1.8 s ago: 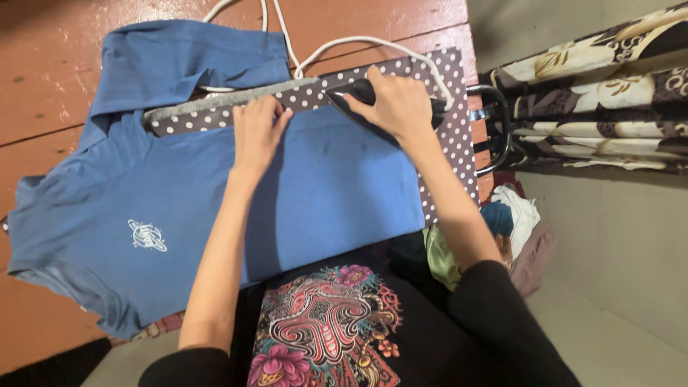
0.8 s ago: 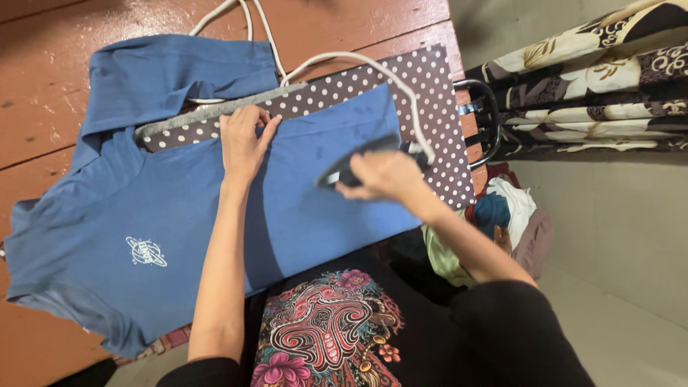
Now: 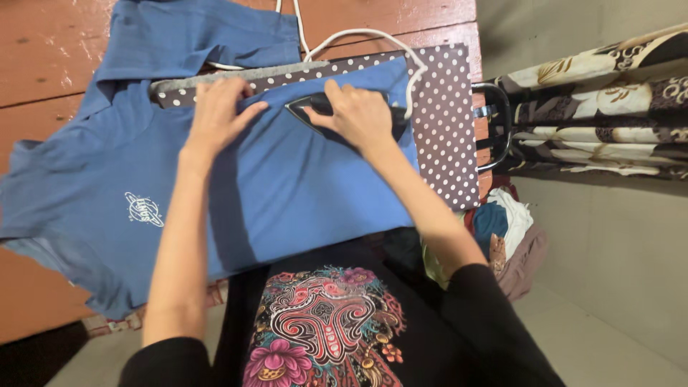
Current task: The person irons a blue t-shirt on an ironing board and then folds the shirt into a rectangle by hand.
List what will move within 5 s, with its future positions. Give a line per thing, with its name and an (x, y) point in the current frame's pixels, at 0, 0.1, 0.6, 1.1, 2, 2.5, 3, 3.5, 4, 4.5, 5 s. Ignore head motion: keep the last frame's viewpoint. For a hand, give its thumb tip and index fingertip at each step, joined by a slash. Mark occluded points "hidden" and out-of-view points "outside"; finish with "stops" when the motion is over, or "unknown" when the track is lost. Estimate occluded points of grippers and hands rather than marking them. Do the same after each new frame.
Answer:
black clothes iron: (349, 114) (348, 119) (365, 111) (364, 94) (260, 124) (260, 170) (169, 139) (364, 125) (401, 114) (367, 76) (339, 68)
left hand: (265, 107)/(246, 98) (248, 107)/(227, 100) (204, 118)/(176, 111) (191, 118)/(168, 121) (157, 110)/(140, 103) (64, 194)/(2, 198) (60, 202)/(0, 203) (185, 171)/(128, 154) (303, 164)/(280, 130) (297, 157)/(277, 124) (283, 148)/(254, 120)
right hand: (305, 114)/(337, 100) (306, 117)/(339, 108) (329, 112)/(359, 100) (328, 104)/(357, 81) (226, 143)/(248, 121) (232, 199)/(248, 174) (122, 146)/(143, 121) (331, 110)/(366, 106) (367, 110)/(398, 102) (325, 77)/(354, 58) (295, 65)/(322, 50)

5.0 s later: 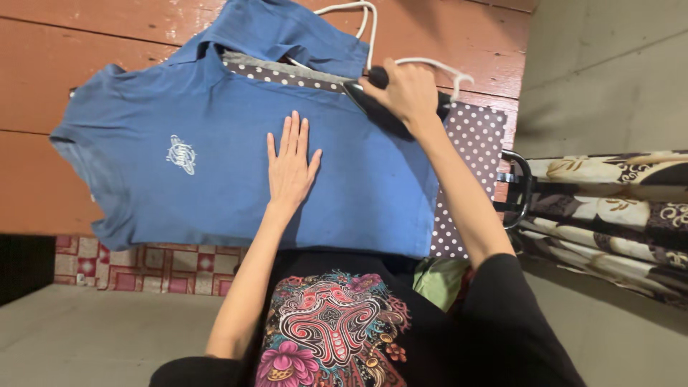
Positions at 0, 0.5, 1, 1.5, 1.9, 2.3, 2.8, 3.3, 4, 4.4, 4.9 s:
black clothes iron: (396, 101) (360, 103) (320, 101) (334, 102) (305, 138) (279, 139) (199, 125) (154, 133) (160, 114) (180, 133) (201, 134)
blue long-sleeved t-shirt: (253, 156) (253, 156) (253, 156) (253, 156) (253, 156) (305, 179) (304, 168) (261, 163) (234, 159) stops
left hand: (320, 153)/(304, 120) (232, 79)/(225, 65) (229, 82)/(219, 65) (252, 82)/(239, 63) (151, 108)/(116, 86) (129, 112)/(112, 112) (123, 129)/(109, 128) (95, 148)/(69, 145) (179, 169)/(142, 143) (146, 168)/(103, 157) (161, 164)/(123, 157)
right hand: (358, 86)/(386, 82) (321, 100)/(353, 92) (282, 92)/(312, 83) (297, 96)/(330, 88) (266, 151)/(296, 136) (237, 143)/(268, 134) (144, 118)/(181, 108) (107, 139)/(133, 115) (115, 113)/(143, 90) (140, 132)/(169, 110) (158, 127)/(190, 113)

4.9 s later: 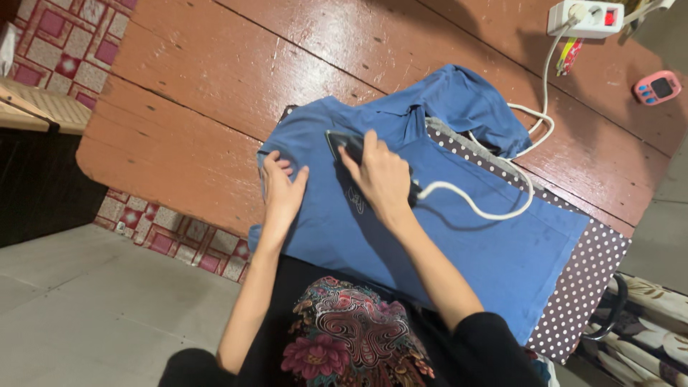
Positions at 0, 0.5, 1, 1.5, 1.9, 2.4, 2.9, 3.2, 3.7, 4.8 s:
black clothes iron: (371, 167) (351, 160) (316, 136) (314, 153) (360, 197) (376, 169) (463, 238) (511, 236) (565, 280) (516, 199)
blue long-sleeved t-shirt: (421, 212) (414, 213) (406, 206) (412, 205) (430, 217) (437, 233) (422, 212) stops
left hand: (307, 169)/(277, 151) (287, 147)/(283, 138) (277, 159)/(261, 152) (273, 163)/(264, 159) (283, 136)/(275, 132) (317, 113)/(309, 111) (390, 195)/(384, 167) (398, 204)/(393, 166) (392, 193)/(386, 159) (404, 198)/(402, 164)
right hand: (340, 149)/(370, 147) (318, 147)/(349, 141) (275, 134)/(300, 119) (273, 141)/(298, 136) (327, 185)/(353, 181) (339, 156)/(367, 154) (422, 234)/(450, 231) (490, 205)/(515, 212) (532, 249)/(557, 263) (482, 181)/(512, 175)

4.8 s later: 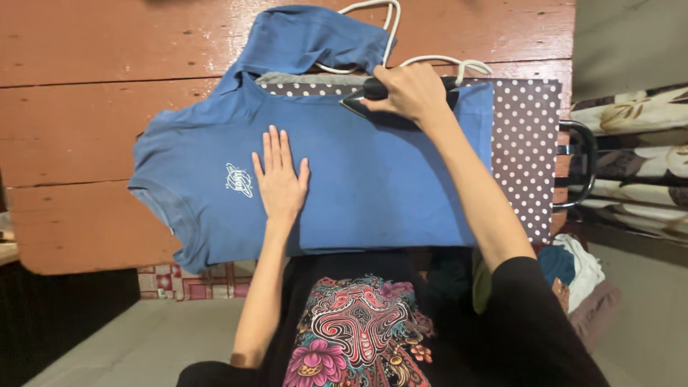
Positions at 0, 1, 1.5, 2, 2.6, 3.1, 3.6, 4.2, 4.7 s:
black clothes iron: (399, 103) (475, 145) (450, 211) (444, 168) (512, 17) (494, 32) (475, 37) stops
blue long-sleeved t-shirt: (317, 167) (317, 167) (317, 167) (317, 167) (317, 167) (317, 167) (265, 181) (266, 201) (322, 26)
left hand: (305, 161)/(281, 132) (292, 156)/(277, 131) (309, 161)/(283, 135) (331, 168)/(313, 139) (332, 169)/(317, 142) (310, 167)/(302, 140) (146, 158)/(100, 157) (162, 167)/(167, 175) unknown
right hand: (361, 105)/(386, 82) (445, 121)/(477, 122) (410, 212)/(439, 211) (405, 165)/(432, 157) (523, 10)/(530, 11) (541, 44)/(533, 41) (441, 171)/(464, 168) (464, 148)/(459, 146) (576, 58)/(586, 35)

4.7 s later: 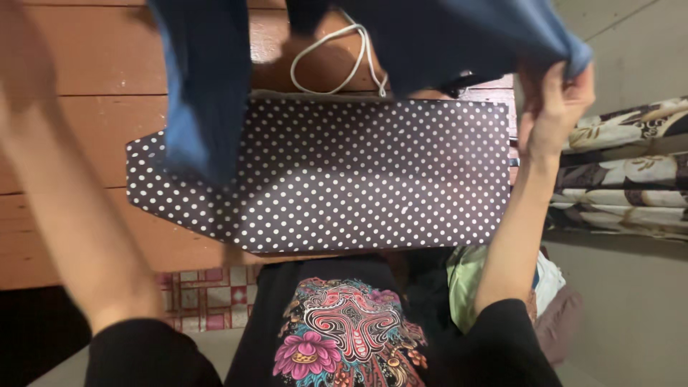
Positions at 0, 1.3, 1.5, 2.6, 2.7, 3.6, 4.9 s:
blue long-sleeved t-shirt: (365, 32) (320, 103) (307, 100) (304, 147) (304, 145) (313, 144) (312, 132)
right hand: (549, 67)/(553, 52) (463, 144)/(477, 126) (474, 153)/(489, 132) (475, 190)/(472, 182) (464, 194)/(468, 181) (448, 139)/(463, 141) (463, 182)/(472, 179)

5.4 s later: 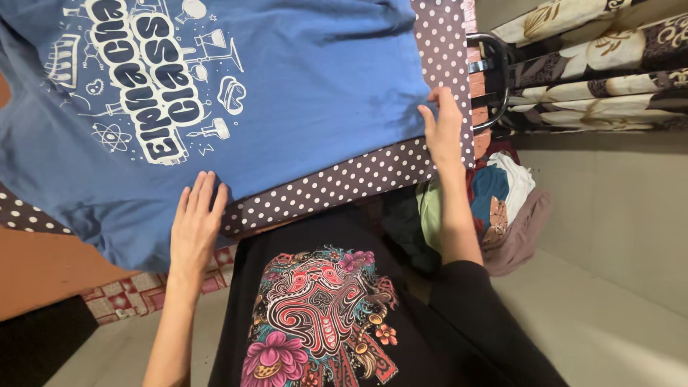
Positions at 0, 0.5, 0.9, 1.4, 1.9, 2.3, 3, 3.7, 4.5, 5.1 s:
black clothes iron: outside outside outside outside (366, 136) (384, 121) (369, 148) (398, 131) (338, 161) (271, 180)
left hand: (211, 215)/(220, 184) (265, 160)/(248, 124) (287, 164)/(271, 125) (291, 154)/(285, 122) (235, 147)/(231, 119) (235, 148)/(231, 120) (224, 155)/(206, 126) (245, 208)/(256, 180) (210, 229)/(205, 194) (213, 232)/(178, 194)
right hand: (421, 107)/(432, 94) (330, 146)/(323, 113) (425, 33)/outside outside (345, 149)/(361, 133) (360, 128)/(387, 108) (344, 161)/(367, 136) (383, 159)/(408, 133) (321, 191)/(336, 166) (259, 213)/(259, 187)

